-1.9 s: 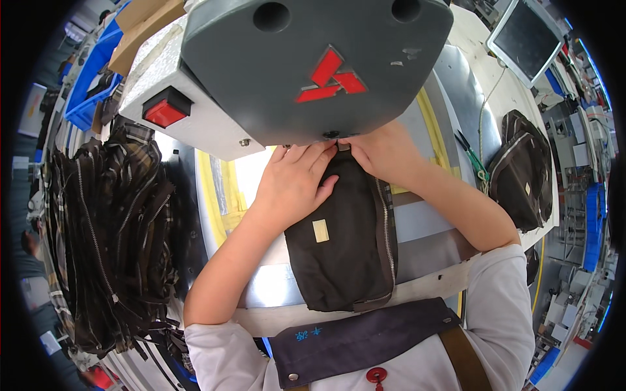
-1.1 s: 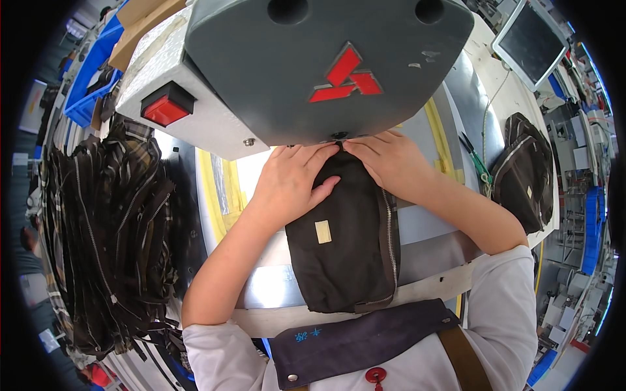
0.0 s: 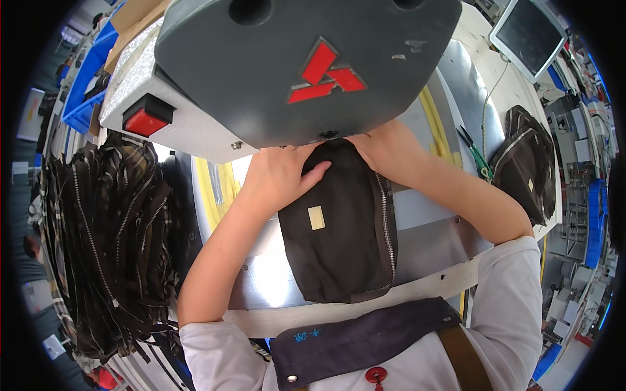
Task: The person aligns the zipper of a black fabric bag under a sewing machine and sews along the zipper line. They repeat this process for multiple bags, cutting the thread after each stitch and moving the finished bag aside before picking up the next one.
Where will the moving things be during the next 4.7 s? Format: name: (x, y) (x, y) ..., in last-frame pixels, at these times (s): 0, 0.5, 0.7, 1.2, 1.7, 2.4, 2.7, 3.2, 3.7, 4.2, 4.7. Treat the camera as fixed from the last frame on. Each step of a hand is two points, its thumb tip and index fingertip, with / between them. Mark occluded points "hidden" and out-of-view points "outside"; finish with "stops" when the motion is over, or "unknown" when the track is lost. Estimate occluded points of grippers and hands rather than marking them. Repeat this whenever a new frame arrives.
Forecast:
black zippered fabric bag: (338, 224) (340, 225) (340, 224) (345, 232) (346, 232) (343, 223) (343, 223) (325, 265) (322, 275) (321, 273) (326, 259)
green thread snips: (474, 152) (474, 152) (474, 152) (474, 152) (474, 152) (474, 152) (474, 152) (474, 152) (450, 143) (346, 182) (447, 126)
left hand: (318, 166)/(318, 140) (320, 167)/(321, 142) (325, 167)/(325, 139) (326, 177)/(326, 150) (328, 176)/(327, 150) (330, 164)/(322, 141) (331, 163)/(324, 140) (327, 205)/(320, 192) (332, 225)/(333, 212) (331, 224)/(333, 212) (315, 187)/(311, 182)
right hand: (361, 146)/(347, 133) (361, 149)/(348, 136) (361, 148)/(347, 135) (365, 157)/(349, 143) (365, 157)/(350, 142) (364, 146)/(350, 135) (362, 147)/(353, 135) (361, 218)/(357, 209) (447, 159)/(444, 146) (353, 186)/(363, 172) (396, 176)/(403, 140)

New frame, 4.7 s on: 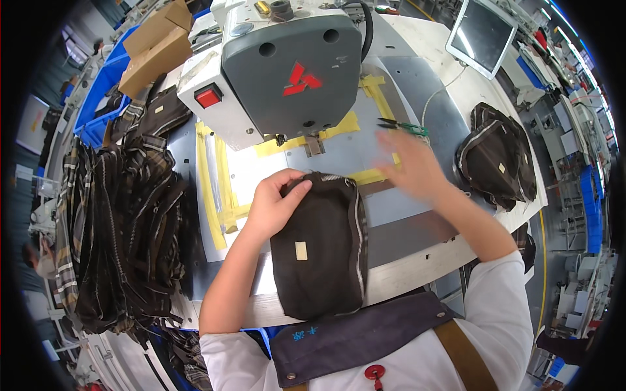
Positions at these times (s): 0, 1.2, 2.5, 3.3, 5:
black zippered fabric bag: (319, 246) (343, 236) (342, 242) (343, 240) (338, 241)
left hand: (306, 183)/(303, 181) (320, 177)/(315, 166) (314, 183)/(310, 180) (317, 185)/(314, 179) (313, 194)/(315, 187)
right hand: (373, 171)/(376, 142) (335, 177)/(331, 165) (326, 177)/(323, 171) (334, 183)/(334, 177) (331, 182)/(333, 178)

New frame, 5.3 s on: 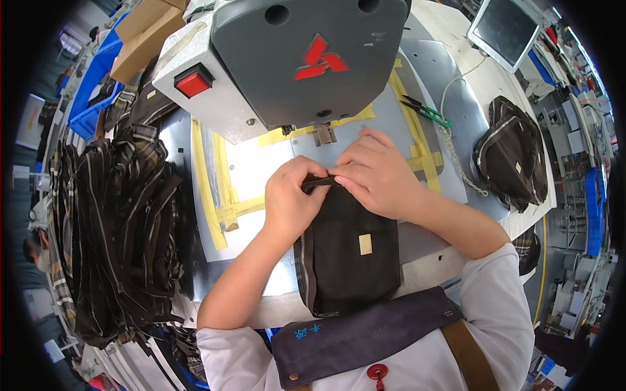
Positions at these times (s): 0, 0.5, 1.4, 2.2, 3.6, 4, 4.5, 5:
black zippered fabric bag: (348, 244) (345, 245) (346, 244) (345, 242) (352, 216) (348, 212) (346, 216) (350, 218)
left hand: (324, 183)/(320, 174) (329, 177)/(323, 171) (326, 182)/(324, 175) (332, 181)/(323, 180) (314, 138)/(308, 137) (310, 139)/(314, 133) (305, 157)/(320, 142) (302, 159)/(318, 144)
right hand: (339, 180)/(344, 176) (338, 177)/(337, 168) (342, 184)/(342, 176) (336, 172)/(337, 164) (339, 135)/(342, 134) (336, 130)/(336, 128) (335, 133)/(336, 129) (336, 138)/(337, 134)

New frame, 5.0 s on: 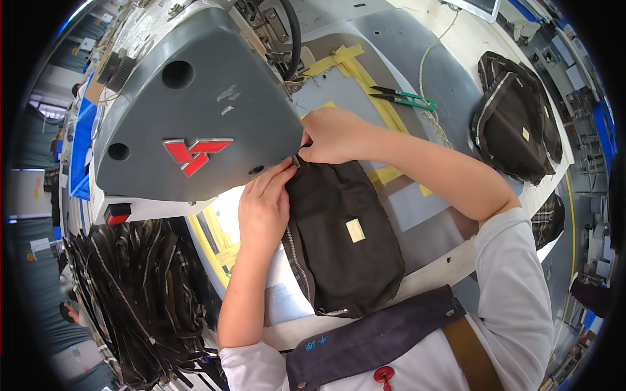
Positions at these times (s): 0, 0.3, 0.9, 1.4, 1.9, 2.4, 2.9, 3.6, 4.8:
left hand: (280, 188)/(291, 170) (279, 192)/(293, 170) (309, 187)/(301, 163) (310, 189)/(301, 163) (303, 195)/(294, 164) (302, 197)/(296, 167) (304, 196)/(296, 170) (304, 193)/(296, 168) (304, 195)/(302, 170)
right hand: (310, 155)/(311, 149) (306, 154)/(311, 147) (302, 149)/(307, 140) (315, 151)/(312, 148) (324, 163)/(317, 154) stops

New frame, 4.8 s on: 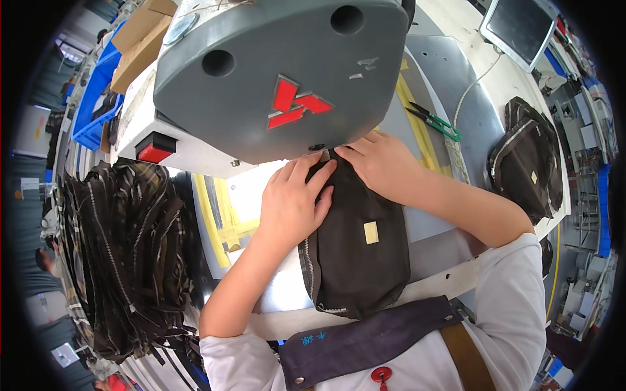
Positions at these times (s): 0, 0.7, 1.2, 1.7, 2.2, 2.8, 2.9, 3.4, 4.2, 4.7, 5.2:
black zippered fabric bag: (355, 236) (355, 233) (352, 222) (353, 227) (371, 256) (363, 274) (363, 275) (361, 274) (374, 274) (535, 150) (535, 160)
green thread snips: (434, 121) (434, 121) (434, 121) (434, 121) (434, 121) (443, 109) (434, 113) (350, 185) (401, 193) (401, 193) (392, 201)
left hand: (326, 187)/(332, 163) (325, 186)/(330, 164) (324, 177)/(327, 156) (324, 178)/(329, 157) (337, 194)/(332, 178) (339, 235)/(345, 220) (338, 236)/(345, 222) (341, 237)/(348, 225) (347, 242)/(338, 257) (343, 234)/(344, 236) (312, 245)/(313, 246)
right hand: (354, 162)/(343, 147) (353, 158)/(342, 145) (354, 149)/(343, 138) (351, 153)/(342, 141) (368, 197)/(356, 193) (449, 125)/(448, 110) (438, 131)/(437, 116) (360, 192)/(369, 177) (395, 248)/(388, 224) (559, 143)/(553, 135) (418, 188)/(408, 173)

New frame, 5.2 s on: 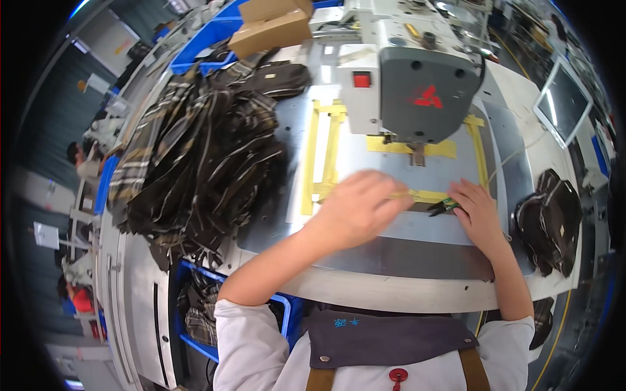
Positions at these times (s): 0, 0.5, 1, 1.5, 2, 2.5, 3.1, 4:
green thread snips: (445, 205) (487, 187) (499, 189) stops
black zippered fabric bag: hidden (175, 124) (129, 108) (399, 207) (400, 242) (396, 232) (387, 248) (387, 247)
left hand: (391, 202)/(396, 197) (150, 143)/(141, 142) (74, 154)/(81, 144) (347, 197)/(344, 179) (389, 180)/(385, 177) (385, 174)/(381, 169) (399, 197)/(402, 194) (403, 195)/(401, 193)
right hand: (463, 209)/(459, 194) (497, 200)/(496, 190) (463, 214)/(463, 186) (435, 180)/(428, 193) (407, 194)/(409, 199) (419, 174)/(414, 175) (409, 190)/(408, 188) (409, 189)/(414, 191)

